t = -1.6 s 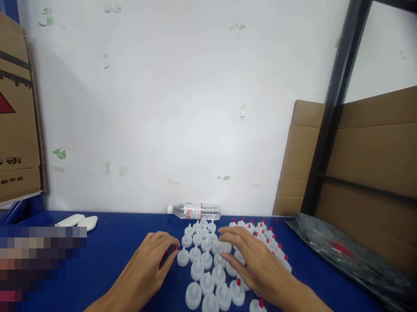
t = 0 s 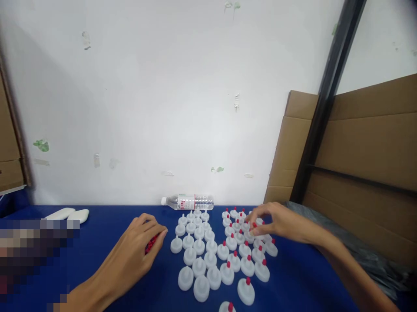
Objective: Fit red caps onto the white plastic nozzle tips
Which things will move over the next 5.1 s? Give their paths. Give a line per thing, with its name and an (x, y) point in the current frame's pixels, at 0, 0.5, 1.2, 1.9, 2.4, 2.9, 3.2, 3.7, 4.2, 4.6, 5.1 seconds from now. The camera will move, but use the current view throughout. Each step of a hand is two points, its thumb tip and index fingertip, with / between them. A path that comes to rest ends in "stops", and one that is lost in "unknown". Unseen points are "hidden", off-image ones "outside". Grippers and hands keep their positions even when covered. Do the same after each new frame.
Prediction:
white plastic nozzle tip: (260, 229) (273, 260) hidden hidden hidden (274, 262) stops
white plastic nozzle tip: (214, 277) (214, 277) (214, 277) (215, 280) (219, 241) (203, 275) (203, 275) (204, 278) (203, 271) (201, 269) (210, 256)
small red cap: (254, 225) (275, 251) hidden hidden hidden (276, 253) stops
small red cap: hidden hidden hidden (153, 253) (168, 244) (190, 266) (191, 270) (193, 276) (191, 267) (189, 267) (199, 257)
left hand: (167, 234)/(167, 241) (163, 231)/(164, 238) (156, 241)/(154, 252) (153, 254)/(152, 259) (168, 246)/(170, 250) (188, 269)/(197, 263) (188, 269)/(194, 270) (192, 274)/(197, 278) (192, 268)/(191, 273) (184, 267)/(189, 282) (184, 260)/(186, 268)
right hand: (250, 233)/(253, 232) (278, 264)/(269, 255) (217, 249)/(209, 250) (216, 289)/(213, 269) (218, 240)/(218, 238) (195, 300)/(197, 269) (194, 303)/(196, 271) (194, 301)/(199, 274) (198, 290)/(197, 266) (201, 286)/(198, 270) (212, 255)/(202, 252)

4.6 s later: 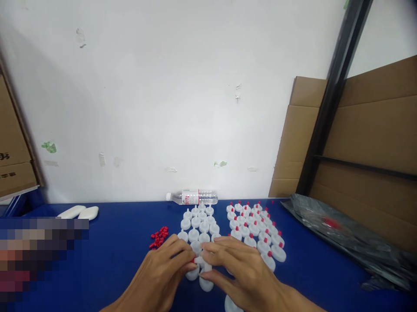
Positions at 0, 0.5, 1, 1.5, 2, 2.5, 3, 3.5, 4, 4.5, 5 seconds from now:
white plastic nozzle tip: (205, 261) (214, 249) (273, 211) (283, 233) stops
white plastic nozzle tip: (206, 281) (206, 281) (206, 281) (206, 281) (206, 281) (207, 271) (208, 265) (206, 272) (225, 225) (225, 229) (224, 229)
small red cap: (194, 259) (203, 250) (268, 204) (275, 213) (287, 229) stops
small red cap: hidden hidden hidden hidden (166, 236) (187, 244) (197, 259) (198, 269) (218, 216) (222, 219) (225, 222)
left hand: (190, 259)/(194, 273) (189, 252)/(192, 260) (155, 243)/(153, 248) (155, 247)/(151, 253) (170, 237)/(165, 244) (188, 243)/(189, 244) (200, 262)/(200, 265) (191, 266)/(194, 287) (168, 229)/(170, 231) (160, 230)/(158, 240) (154, 242)/(157, 246)
right hand: (205, 277)/(202, 261) (216, 248)/(206, 245) (269, 207)/(272, 208) (276, 226)/(282, 227) (227, 240)/(225, 243) (209, 306)/(205, 283) (212, 283)/(200, 278) (202, 295)/(202, 293) (224, 233)/(215, 227) (227, 229)/(221, 229) (210, 288)/(193, 270)

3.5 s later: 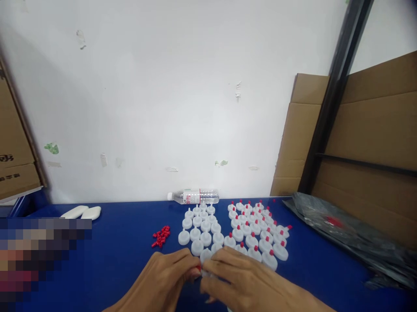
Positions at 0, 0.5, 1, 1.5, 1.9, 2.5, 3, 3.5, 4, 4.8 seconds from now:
white plastic nozzle tip: (207, 270) (225, 224) (226, 228) stops
white plastic nozzle tip: (206, 256) (206, 256) (206, 256) (206, 256) (205, 259) (210, 264) (208, 268) (205, 258) (228, 210) (222, 218)
small red cap: (199, 268) (219, 214) (222, 217) (226, 221) stops
small red cap: hidden hidden hidden hidden (168, 234) (182, 249) (200, 268) (197, 256) (224, 202) (222, 212)
left hand: (192, 265)/(195, 285) (169, 228)/(171, 230) (161, 229)/(159, 239) (155, 241)/(159, 245) (166, 235)/(168, 239) (191, 262)/(203, 258) (193, 267)/(200, 273) (190, 256)/(193, 266) (155, 232)/(158, 240) (160, 236)/(162, 242)
right hand: (203, 293)/(203, 291) (225, 232)/(216, 225) (227, 227)/(221, 228) (211, 286)/(194, 269) (213, 275)/(199, 262) (207, 287)/(208, 277) (209, 274)/(214, 287) (212, 261)/(208, 274) (233, 215)/(224, 208) (224, 236)/(221, 234)

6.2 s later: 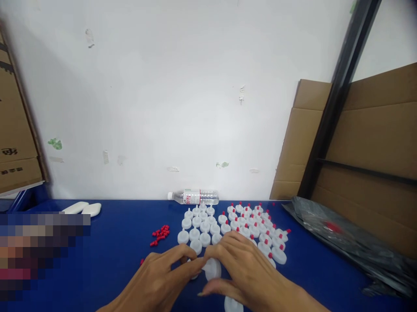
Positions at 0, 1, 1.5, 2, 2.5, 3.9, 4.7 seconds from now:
white plastic nozzle tip: (212, 269) (210, 272) (222, 247) (211, 254) (215, 265) hidden hidden
small red cap: hidden (199, 272) (211, 245) (213, 248) (217, 256) hidden hidden
left hand: (191, 268)/(209, 259) (195, 275)/(201, 288) (176, 229)/(168, 249) (137, 252)/(126, 259) (141, 252)/(133, 262) (174, 253)/(177, 258) (188, 253)/(197, 252)
right hand: (201, 302)/(206, 263) (201, 307)/(206, 277) (216, 245)/(211, 243) (214, 252)/(212, 253) (218, 262)/(213, 264) (218, 251)/(216, 239) (215, 253)/(207, 238)

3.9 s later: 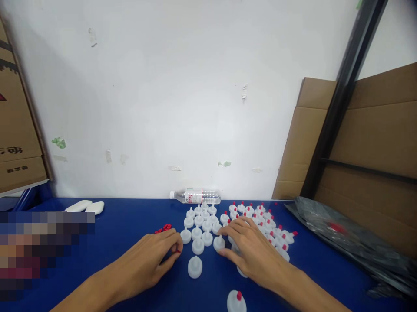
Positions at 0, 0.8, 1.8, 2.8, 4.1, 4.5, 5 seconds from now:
white plastic nozzle tip: (219, 244) (216, 242) (211, 262) (222, 257) hidden hidden hidden
white plastic nozzle tip: (195, 267) (195, 267) (195, 267) (195, 267) (203, 265) (209, 266) (210, 267)
small red cap: hidden hidden (199, 258) (223, 248) hidden hidden hidden
small red cap: hidden hidden hidden hidden (187, 251) (197, 262) (199, 264)
left hand: (177, 252)/(179, 257) (191, 252)/(199, 251) (192, 259)/(200, 267) (156, 228)/(151, 240) (183, 253)/(187, 258) (193, 263)/(202, 265) (189, 264)/(198, 275)
right hand: (221, 250)/(218, 238) (217, 252)/(210, 237) (213, 272)/(201, 246) (221, 251)/(223, 254) outside/(197, 273) (209, 281)/(204, 279) (214, 275)/(212, 290)

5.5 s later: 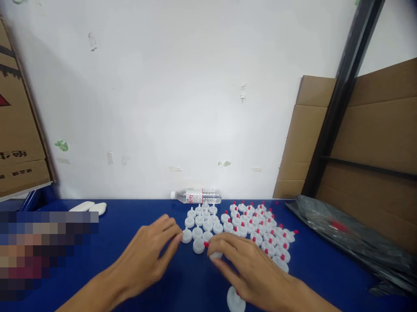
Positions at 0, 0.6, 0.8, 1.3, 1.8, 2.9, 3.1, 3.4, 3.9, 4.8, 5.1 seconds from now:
white plastic nozzle tip: (216, 251) (219, 260) (223, 248) (222, 245) stops
white plastic nozzle tip: (218, 228) (218, 228) (218, 228) (218, 228) (219, 228) (209, 266) (210, 271) (211, 279) (210, 279) (207, 247) (209, 249)
small red cap: (207, 245) (221, 252) (225, 239) stops
small red cap: hidden hidden hidden hidden (181, 238) (199, 262) (199, 266) hidden hidden hidden hidden
left hand: (180, 235)/(180, 247) (154, 262)/(140, 271) (152, 263)/(144, 270) (159, 255)/(158, 264) (178, 241)/(184, 245) (198, 261)/(196, 281) (198, 267)/(196, 289) (200, 270)/(197, 293) (200, 268)/(192, 299) (205, 263)/(197, 290) (206, 262)/(199, 291)
right hand: (217, 260)/(207, 257) (218, 255)/(220, 256) (224, 243)/(221, 245) (220, 243)/(215, 227) (219, 240)/(214, 226) (212, 270)/(211, 285) (211, 276)/(216, 293) (212, 283)/(210, 297) (212, 281)/(205, 289) (213, 255)/(214, 263) (213, 256)/(203, 238)

